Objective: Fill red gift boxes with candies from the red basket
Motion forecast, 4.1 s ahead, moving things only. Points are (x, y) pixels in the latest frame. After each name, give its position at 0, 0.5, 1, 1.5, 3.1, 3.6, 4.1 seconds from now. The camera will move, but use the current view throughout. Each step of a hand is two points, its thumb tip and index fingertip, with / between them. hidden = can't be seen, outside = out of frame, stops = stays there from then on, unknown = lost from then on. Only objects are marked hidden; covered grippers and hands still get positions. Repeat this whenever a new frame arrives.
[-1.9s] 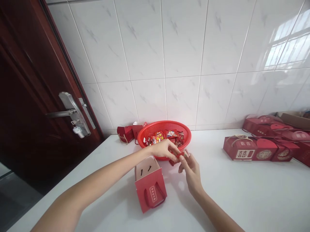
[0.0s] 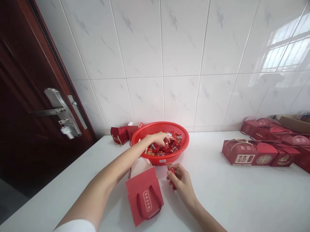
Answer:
left hand: (161, 147)/(169, 145) (165, 146)/(170, 144) (170, 135)/(170, 136) (170, 135)/(169, 136) unknown

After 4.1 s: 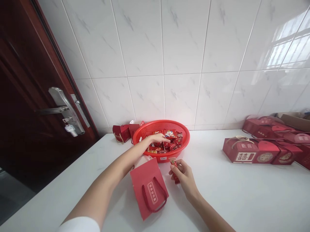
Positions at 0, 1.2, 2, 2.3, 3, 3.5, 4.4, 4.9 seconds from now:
bunch of red wrapped candies: (175, 171) (189, 153) (189, 158) (183, 158) (173, 168) stops
left hand: (170, 144)/(165, 141) (195, 148)/(191, 147) (177, 128)/(177, 132) (156, 148)/(161, 142) (165, 137)/(168, 137) (157, 139)/(163, 136) (161, 141)/(165, 140) (162, 142)/(165, 139)
right hand: (170, 163)/(173, 168) (191, 147)/(188, 146) (188, 151)/(188, 161) (183, 154)/(179, 157) (170, 169)/(169, 150) (170, 169)/(168, 151) (169, 169)/(165, 155) (170, 168)/(167, 152)

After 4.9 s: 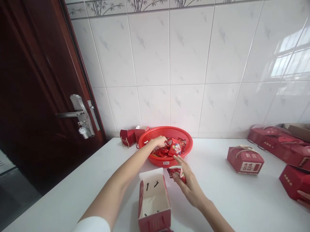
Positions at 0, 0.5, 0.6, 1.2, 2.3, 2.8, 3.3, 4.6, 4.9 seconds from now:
red gift box with cord handles: (155, 204) (155, 204) (155, 204) (155, 204) (155, 204) (155, 204) (155, 204) (154, 193) (157, 194)
bunch of red wrapped candies: (176, 173) (176, 173) (176, 173) (178, 173) (150, 189) (149, 180) (148, 193) stops
orange-red wrapped candy: hidden hidden (168, 141) (152, 159) (152, 207) (152, 207) (152, 207) hidden hidden
left hand: (166, 148)/(169, 145) (172, 143)/(169, 145) (172, 138)/(172, 142) (159, 163)/(157, 168) (144, 180)/(151, 161) (144, 176)/(148, 161) (142, 180)/(147, 163) (137, 174)/(142, 167) (142, 178)/(150, 179)
right hand: (174, 173)/(171, 157) (174, 173)/(170, 161) (174, 173)/(169, 161) (175, 173)/(173, 157) (152, 187)/(158, 187) (142, 190)/(147, 184) (148, 156)/(149, 164) (167, 178)/(169, 177) (172, 174)/(173, 174)

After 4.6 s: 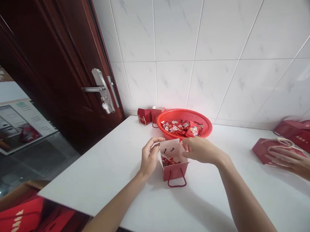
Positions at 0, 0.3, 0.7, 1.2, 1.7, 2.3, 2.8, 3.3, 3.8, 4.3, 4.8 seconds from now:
red gift box with cord handles: (174, 164) (176, 165) (178, 165) (179, 166) (180, 165) (182, 164) (183, 164) (187, 167) (191, 165) (194, 165) (194, 165)
left hand: (159, 147)/(163, 142) (164, 151)/(170, 153) (176, 165)/(176, 158) (169, 165)/(176, 160) (176, 164)/(179, 153) (182, 162)/(180, 149) (182, 161)/(180, 149) (183, 163)/(184, 158) (185, 163)/(187, 157) (186, 164)/(189, 156) (180, 162)/(179, 152)
right hand: (186, 153)/(189, 153) (190, 151)/(192, 151) (186, 149)/(192, 151) (199, 164)/(188, 153) (189, 156)/(187, 149) (192, 154)/(183, 147) (192, 160)/(180, 154) (196, 161)/(185, 158) (200, 153)/(198, 157) (209, 147)/(213, 155) (195, 158)/(195, 158)

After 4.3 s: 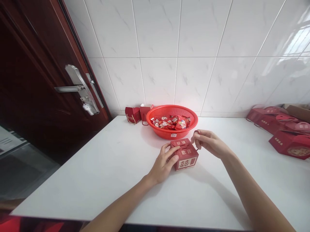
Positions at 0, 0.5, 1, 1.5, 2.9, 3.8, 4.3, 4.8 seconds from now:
red gift box with cord handles: (184, 155) (184, 155) (182, 155) (176, 155) (174, 154) (179, 159) (179, 157) (183, 152)
left hand: (177, 154)/(179, 147) (171, 154)/(170, 146) (165, 151)/(172, 140) (167, 150)/(169, 137) (171, 156)/(169, 140) (179, 164)/(178, 158) (179, 164)/(182, 155) (177, 160)/(177, 141)
right hand: (195, 136)/(199, 143) (184, 148)/(184, 148) (184, 139)/(184, 142) (173, 141)/(172, 141) (178, 136)/(175, 137) (175, 142)/(181, 144) (179, 142)/(171, 130) (181, 135)/(174, 126)

